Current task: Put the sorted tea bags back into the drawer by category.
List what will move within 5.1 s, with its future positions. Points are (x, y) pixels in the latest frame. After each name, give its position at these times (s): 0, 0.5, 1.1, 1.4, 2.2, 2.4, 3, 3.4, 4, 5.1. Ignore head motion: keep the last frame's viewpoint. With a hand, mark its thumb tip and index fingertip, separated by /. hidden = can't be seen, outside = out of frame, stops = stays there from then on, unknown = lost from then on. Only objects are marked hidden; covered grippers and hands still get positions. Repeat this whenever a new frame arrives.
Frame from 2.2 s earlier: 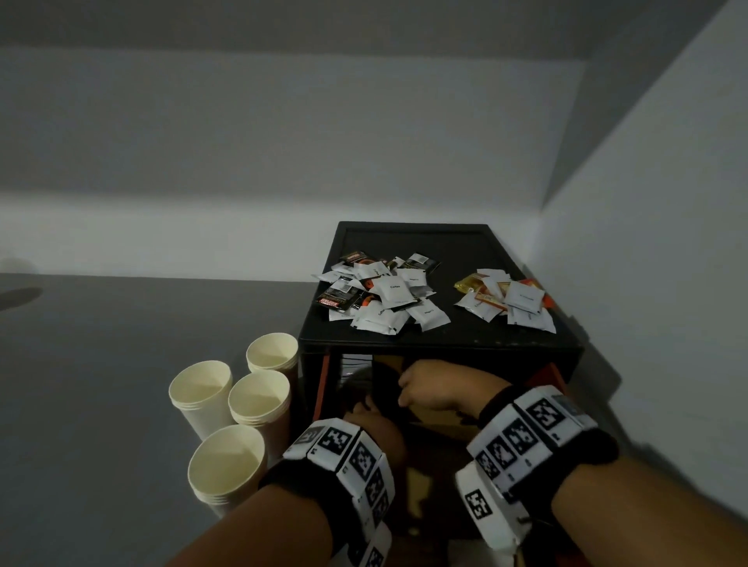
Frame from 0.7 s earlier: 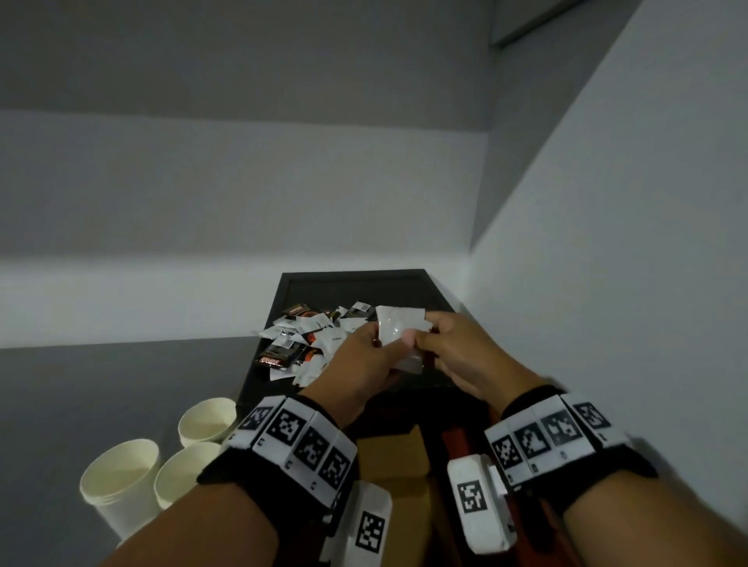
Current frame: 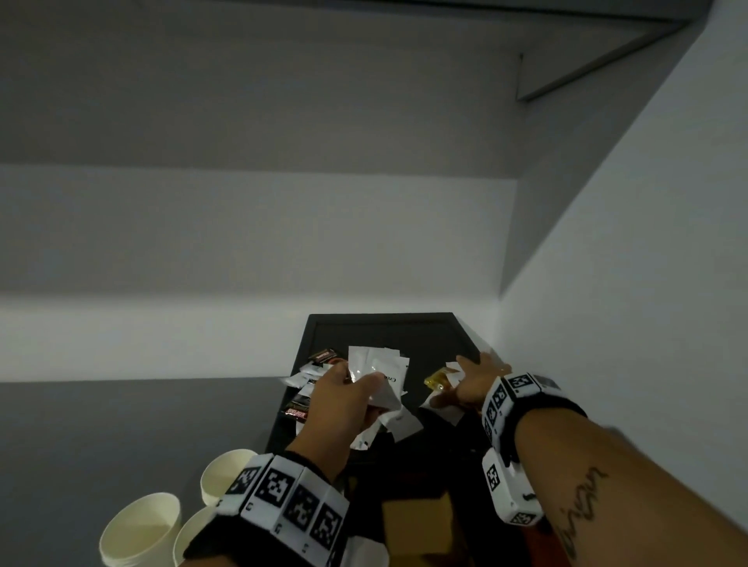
bunch of white sachets: (378, 372) (381, 383) (380, 411) (363, 419) (387, 453) (379, 468) (375, 544) (368, 529) (389, 519) (362, 507)
bunch of orange and gold sachets: (444, 383) (441, 386) (449, 403) (464, 399) (471, 526) (473, 518) (422, 554) outside outside outside
left hand: (380, 375)/(380, 368) (382, 387)/(385, 385) (382, 413)/(384, 404) (366, 421)/(368, 413) (387, 454)/(394, 449) (376, 471)/(386, 465) (380, 536)/(377, 515) (366, 529)/(363, 509) (415, 541)/(413, 525) (371, 504)/(367, 491)
right hand: (434, 394)/(460, 352) (424, 411)/(440, 388) (453, 405)/(456, 412) (465, 399)/(474, 400) (452, 467)/(439, 474) (460, 460)/(442, 468) (404, 525)/(410, 525) (422, 514)/(427, 530) (400, 489)/(393, 503) (434, 518)/(421, 519)

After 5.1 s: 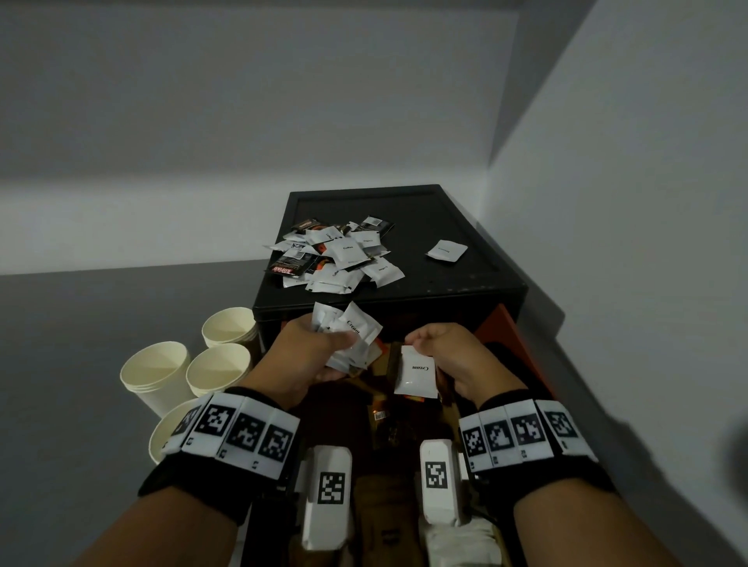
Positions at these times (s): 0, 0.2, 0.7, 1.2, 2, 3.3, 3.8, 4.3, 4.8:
bunch of white sachets: (348, 334) (347, 333) (355, 337) (355, 315) (357, 310) (383, 356) (386, 350) (384, 338) (399, 338)
single white sachet: (446, 250) (446, 250) (446, 250) (441, 255) (432, 262) hidden hidden hidden hidden
left hand: (356, 332)/(352, 323) (355, 329)/(350, 322) (364, 334)/(368, 324) (364, 312)/(362, 301) (365, 306)/(358, 292) (388, 347)/(399, 343) (381, 348)/(390, 347) (383, 337)/(389, 327) (414, 365)/(406, 336)
right hand: (414, 344)/(402, 345) (411, 337)/(407, 334) (409, 305)/(407, 323) (396, 247)/(410, 250) (443, 263)/(442, 268) (384, 347)/(387, 345) (394, 333)/(379, 321) (446, 305)/(440, 270) (376, 320)/(401, 319)

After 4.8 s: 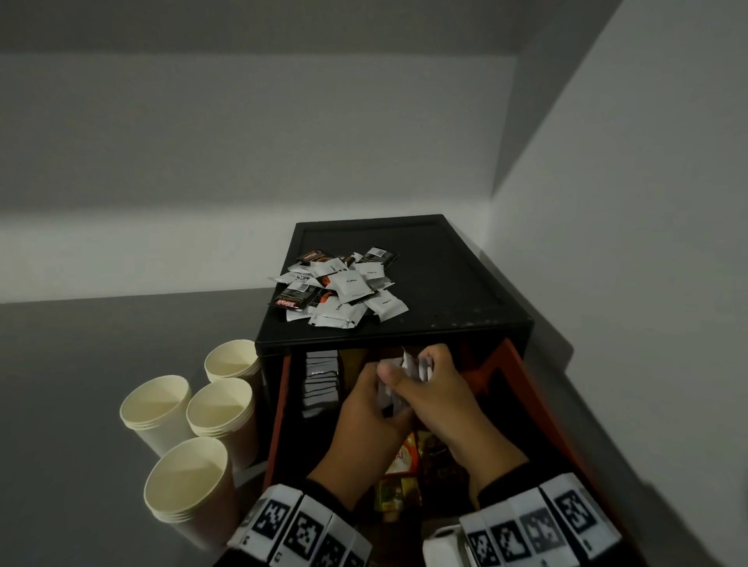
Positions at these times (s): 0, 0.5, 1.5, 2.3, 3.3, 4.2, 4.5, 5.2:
bunch of white sachets: (403, 376) (390, 377) (385, 374) (384, 379) (394, 382) (445, 355) (458, 354) (398, 377)
left hand: (419, 405)/(410, 374) (400, 397)/(392, 358) (398, 379)/(393, 355) (382, 386)/(388, 375) (382, 382)/(397, 376) (389, 405)/(399, 399) (416, 405)/(423, 414) (389, 374)/(411, 367)
right hand: (380, 358)/(406, 356) (441, 373)/(429, 343) (449, 350)/(450, 324) (442, 363)/(442, 315) (388, 382)/(394, 354) (423, 365)/(420, 340) (443, 346)/(440, 307) (393, 371)/(417, 331)

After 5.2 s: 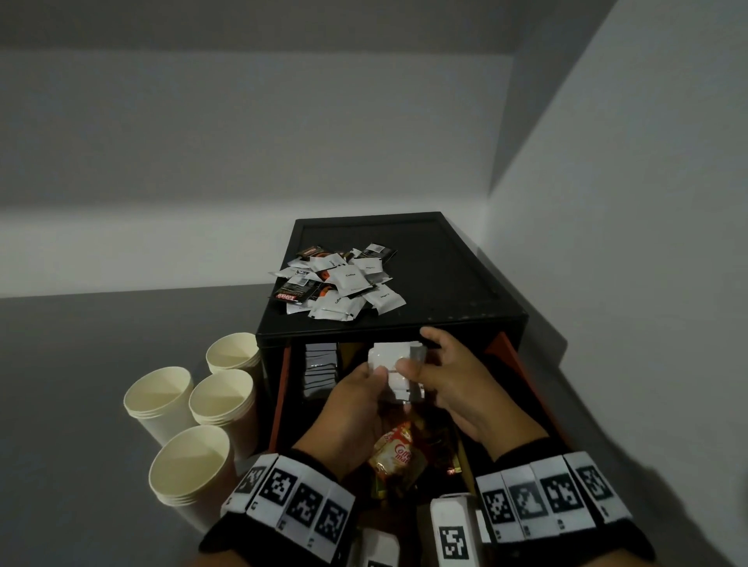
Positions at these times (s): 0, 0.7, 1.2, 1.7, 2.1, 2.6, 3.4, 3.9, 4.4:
bunch of white sachets: (396, 367) (398, 366) (386, 368) (379, 366) (354, 366) (355, 369) stops
left hand: (387, 365)/(408, 358) (391, 363)/(408, 363) (390, 383)/(393, 372) (310, 337)/(290, 316) (297, 360)/(264, 314) (297, 366)/(270, 315) (304, 360)/(269, 316) (307, 356)/(265, 317) (310, 360)/(265, 319)
right hand: (391, 361)/(414, 323) (390, 376)/(399, 351) (392, 395)/(376, 370) (368, 367)/(367, 362) (371, 362)/(372, 361) unknown

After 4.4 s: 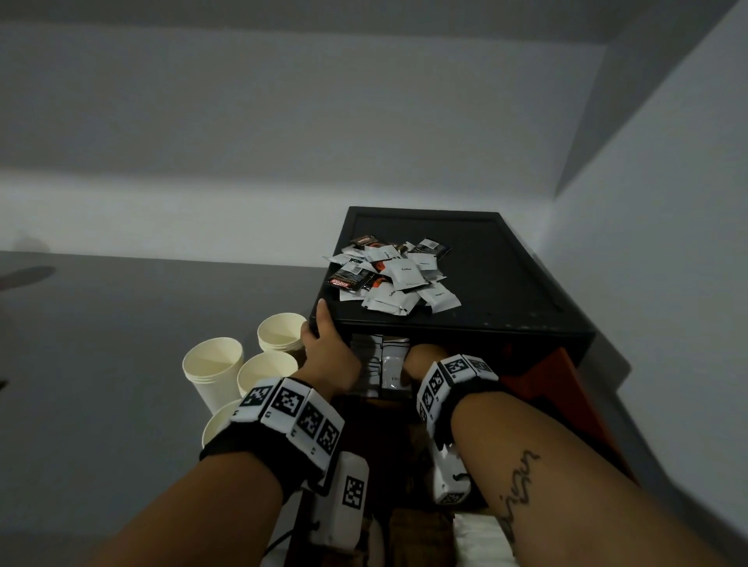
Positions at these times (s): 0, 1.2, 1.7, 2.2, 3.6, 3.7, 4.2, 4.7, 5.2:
bunch of orange and gold sachets: (438, 461) (438, 461) (454, 475) (469, 487) (454, 324) (454, 318) (443, 326) (442, 326) (442, 347)
left hand: (357, 349)/(317, 303) (355, 345)/(316, 302) (351, 339)/(316, 301) (352, 356)/(325, 305) (427, 349)/(434, 335) (426, 343)/(435, 330) (420, 319)/(450, 315) (429, 340)/(442, 319) (423, 354)/(427, 342)
right hand: (408, 365)/(412, 362) (450, 401)/(426, 407) unknown

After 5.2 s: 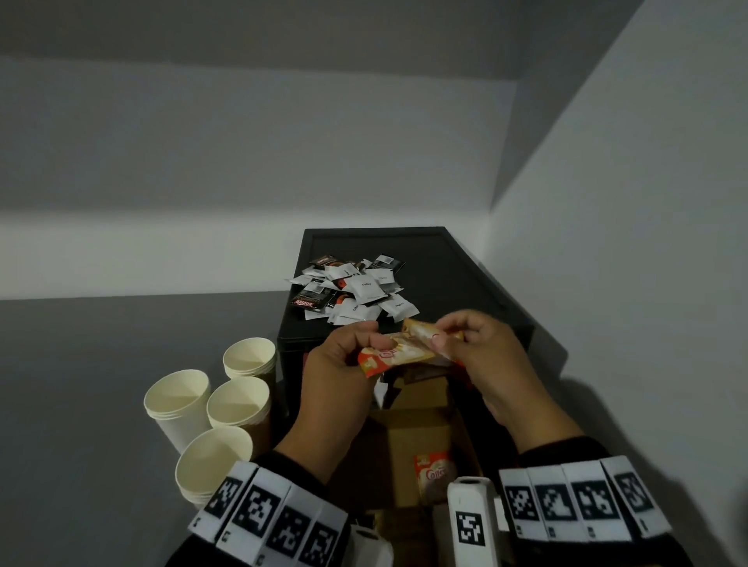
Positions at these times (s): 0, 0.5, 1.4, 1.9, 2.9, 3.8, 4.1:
bunch of orange and gold sachets: (407, 348) (401, 338) (378, 350) (359, 346) (408, 371) (419, 380) (408, 344)
orange creamer sachet: (434, 474) (434, 474) (435, 473) (427, 400) hidden hidden hidden
left hand: (390, 360)/(393, 348) (370, 332)/(377, 318) (377, 349)/(381, 350) (368, 374)/(362, 353) (407, 388)/(396, 363) (426, 358)/(426, 373) (408, 359)/(410, 353)
right hand: (433, 337)/(428, 324) (426, 309)/(414, 335) (420, 443)/(426, 435) (429, 398)/(427, 402) (402, 418)/(393, 341) (424, 421)/(405, 377) (414, 369)/(433, 324)

